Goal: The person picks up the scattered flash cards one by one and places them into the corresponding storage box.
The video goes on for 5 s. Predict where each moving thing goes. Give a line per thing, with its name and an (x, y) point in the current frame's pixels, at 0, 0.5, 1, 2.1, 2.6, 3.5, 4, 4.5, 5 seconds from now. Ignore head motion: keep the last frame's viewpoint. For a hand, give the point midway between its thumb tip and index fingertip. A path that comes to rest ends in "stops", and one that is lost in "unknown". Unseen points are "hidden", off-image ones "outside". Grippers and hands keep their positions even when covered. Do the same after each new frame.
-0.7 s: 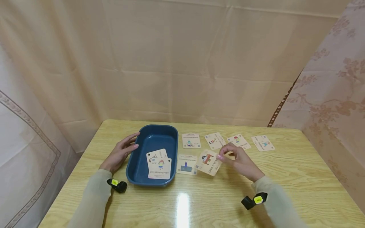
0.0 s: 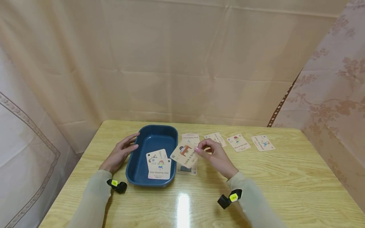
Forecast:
"take a break" flash card: (186, 154) (178, 151) (169, 151) (154, 169) stops
right hand: (197, 150) (188, 147) (180, 148) (180, 158) (189, 160) (192, 165) stops

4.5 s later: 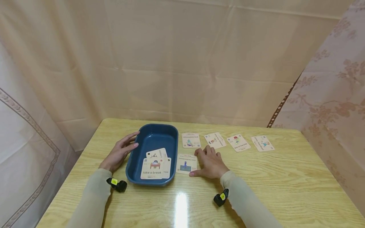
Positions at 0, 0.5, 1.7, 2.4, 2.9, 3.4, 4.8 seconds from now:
flash card with blue rectangle picture: (187, 163) (187, 164) (190, 162) (195, 163) (194, 156) (184, 149) (162, 160)
right hand: (192, 164) (192, 165) (200, 157) (204, 155) (204, 150) (196, 143) (171, 151)

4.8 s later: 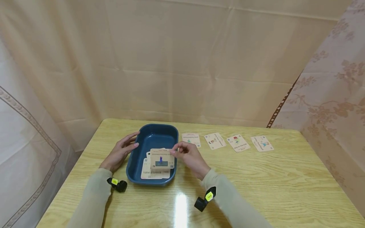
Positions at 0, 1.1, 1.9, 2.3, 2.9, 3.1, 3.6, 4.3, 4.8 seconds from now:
flash card with blue rectangle picture: (163, 160) (159, 168) stops
right hand: (171, 151) (188, 152) (227, 149) (247, 148) (264, 147) (265, 146) (265, 147) stops

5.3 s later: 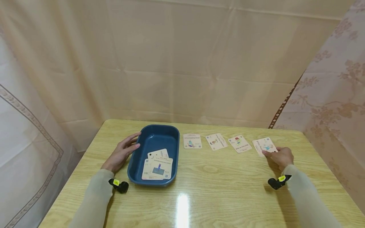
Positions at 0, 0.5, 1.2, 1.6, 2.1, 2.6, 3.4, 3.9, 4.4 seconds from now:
"play football" flash card: (265, 147) (263, 147) (260, 144) (244, 144) (221, 146) (198, 147) (168, 155) (165, 164) (160, 169)
right hand: (270, 151) (274, 150) (269, 148) (253, 147) (233, 149) (207, 150) (181, 155) (175, 158) (180, 157)

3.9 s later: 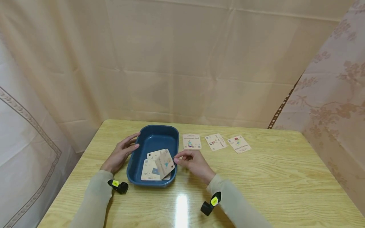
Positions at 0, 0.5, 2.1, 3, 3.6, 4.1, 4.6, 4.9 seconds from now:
"play football" flash card: (164, 164) (159, 170) stops
right hand: (175, 159) (179, 157) (239, 147) (243, 147) (241, 151) (243, 151) (247, 149) (246, 151)

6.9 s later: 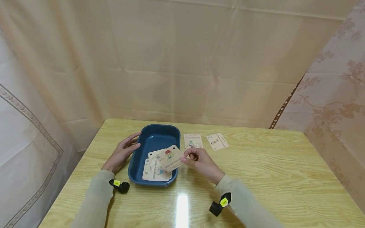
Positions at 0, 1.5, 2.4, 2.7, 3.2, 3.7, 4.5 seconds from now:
"play on the slide" flash card: (171, 158) (159, 171) stops
right hand: (183, 159) (193, 155) (218, 145) (219, 144) (220, 144) (220, 148) (223, 147)

